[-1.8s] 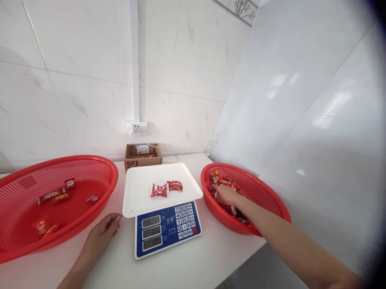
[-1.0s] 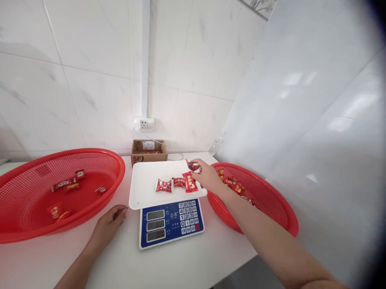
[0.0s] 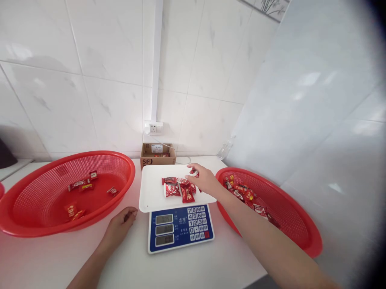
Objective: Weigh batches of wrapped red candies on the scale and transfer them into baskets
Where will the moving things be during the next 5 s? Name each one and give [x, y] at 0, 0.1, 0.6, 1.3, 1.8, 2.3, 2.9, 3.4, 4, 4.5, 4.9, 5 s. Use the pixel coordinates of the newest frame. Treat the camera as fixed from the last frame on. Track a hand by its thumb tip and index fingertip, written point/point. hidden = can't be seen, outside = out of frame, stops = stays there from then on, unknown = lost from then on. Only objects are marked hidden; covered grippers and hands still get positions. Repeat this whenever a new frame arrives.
red and white candy packet: [194, 173] [194, 172] [187, 181] [185, 192] [192, 188] [279, 212] [273, 210] [204, 193] [233, 202] [261, 210] [287, 218] [280, 215]
dark red wrapped candy: hidden hidden hidden [180, 201] [178, 195] [178, 195] [178, 195] [178, 195] [179, 197] [220, 199] [261, 201] hidden
right hand: [188, 176]/[187, 167] [189, 177]/[188, 169] [185, 187]/[182, 180] [185, 198]/[179, 194] [189, 189]/[185, 187] [258, 201]/[263, 202] [258, 201]/[260, 195] [192, 197]/[199, 200] [187, 194]/[190, 200] unknown

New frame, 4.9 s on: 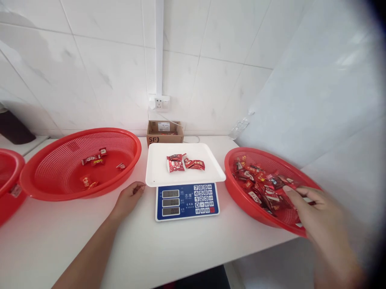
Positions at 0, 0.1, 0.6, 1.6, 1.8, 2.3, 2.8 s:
red and white candy packet: [308, 201] [299, 197] [257, 181] [286, 194] [283, 197] [295, 194] hidden
red candy with gold lettering: hidden hidden [238, 170] [191, 171] stops

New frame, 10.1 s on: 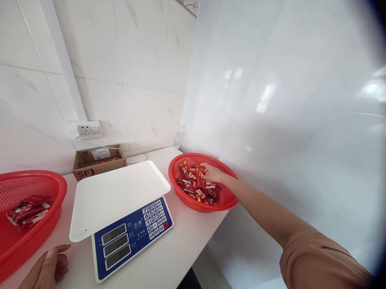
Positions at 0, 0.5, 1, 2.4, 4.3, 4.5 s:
handful of red candy packets: hidden [207, 185] [188, 162] [130, 185] [118, 198] [118, 198]

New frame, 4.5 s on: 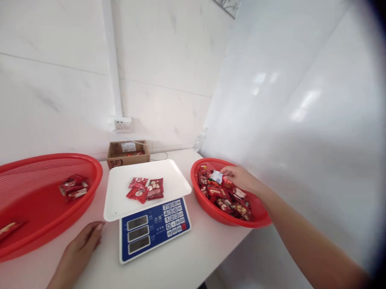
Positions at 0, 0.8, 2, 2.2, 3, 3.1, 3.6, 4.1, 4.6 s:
long red wrapped candy: [227, 182] [143, 190] [139, 190] [139, 190] [141, 189] [140, 185] [141, 187] [153, 186] [154, 185]
right hand: [226, 177]/[220, 174] [150, 193]/[148, 191] [166, 192]/[153, 183] [157, 194]/[147, 186] [140, 192]/[137, 185] [144, 191]/[141, 182] [135, 196]/[135, 185] [157, 194]/[156, 178] [155, 189]/[157, 172]

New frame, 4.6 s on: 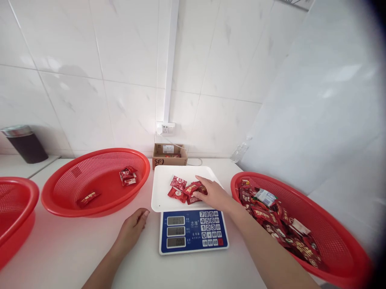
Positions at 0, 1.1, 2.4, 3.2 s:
right hand: [194, 193]/[196, 176] [178, 201]/[175, 186] [183, 197]/[181, 182] [215, 258]/[210, 257]

